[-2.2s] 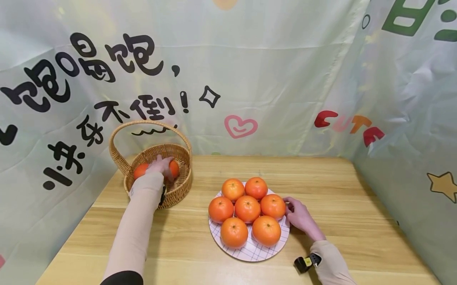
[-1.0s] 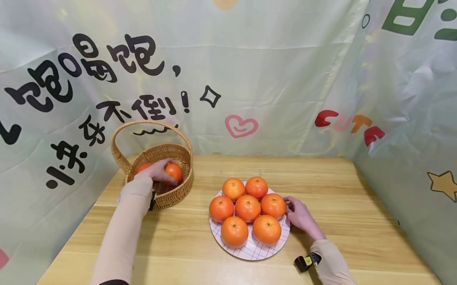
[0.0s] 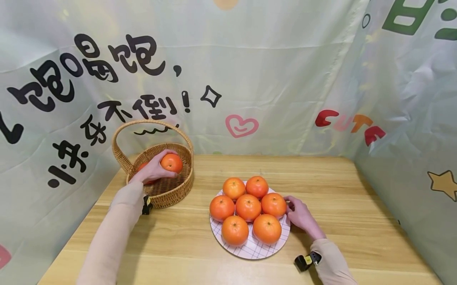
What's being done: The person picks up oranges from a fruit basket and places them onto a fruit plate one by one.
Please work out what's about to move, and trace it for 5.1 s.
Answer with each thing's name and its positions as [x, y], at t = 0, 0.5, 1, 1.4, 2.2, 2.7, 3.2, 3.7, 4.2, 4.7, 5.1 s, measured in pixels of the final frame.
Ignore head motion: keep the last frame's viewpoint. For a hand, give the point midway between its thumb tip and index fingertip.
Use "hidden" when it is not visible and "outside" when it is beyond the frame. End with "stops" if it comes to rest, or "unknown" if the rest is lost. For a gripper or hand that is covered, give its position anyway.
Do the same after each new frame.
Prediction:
orange: [171, 165] [179, 164] [194, 165] [209, 169] [231, 174] [240, 178] [244, 181] [246, 182] stops
left hand: [180, 165] [187, 166] [203, 166] [216, 169] [238, 174] [248, 177] [252, 180] [254, 181] [255, 180] [253, 180] [247, 180]

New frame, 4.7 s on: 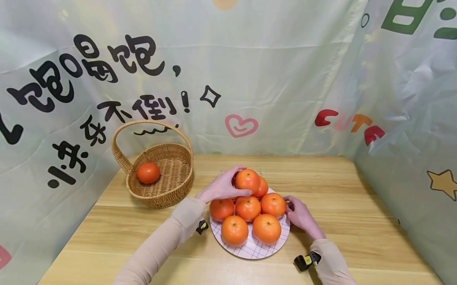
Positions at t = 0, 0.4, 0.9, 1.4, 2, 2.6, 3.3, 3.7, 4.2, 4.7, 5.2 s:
orange: [148, 173] [148, 173] [148, 173] [148, 173] [148, 173] [150, 177] [155, 182] [156, 182] [157, 182] [160, 182] [158, 172]
left hand: [253, 180] [246, 179] [222, 174] [189, 165] [166, 167] [160, 174] [166, 181] [167, 177] [167, 176] [165, 176] [167, 167]

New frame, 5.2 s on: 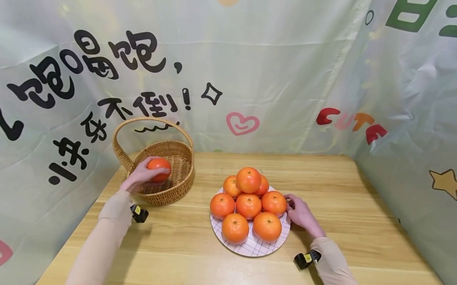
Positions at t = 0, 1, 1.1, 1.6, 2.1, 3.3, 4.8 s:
orange: [159, 169] [180, 161] [183, 161] [199, 166] [215, 172] [246, 199] [252, 206]
left hand: [167, 164] [185, 157] [188, 158] [206, 165] [223, 172] [257, 200] [262, 208]

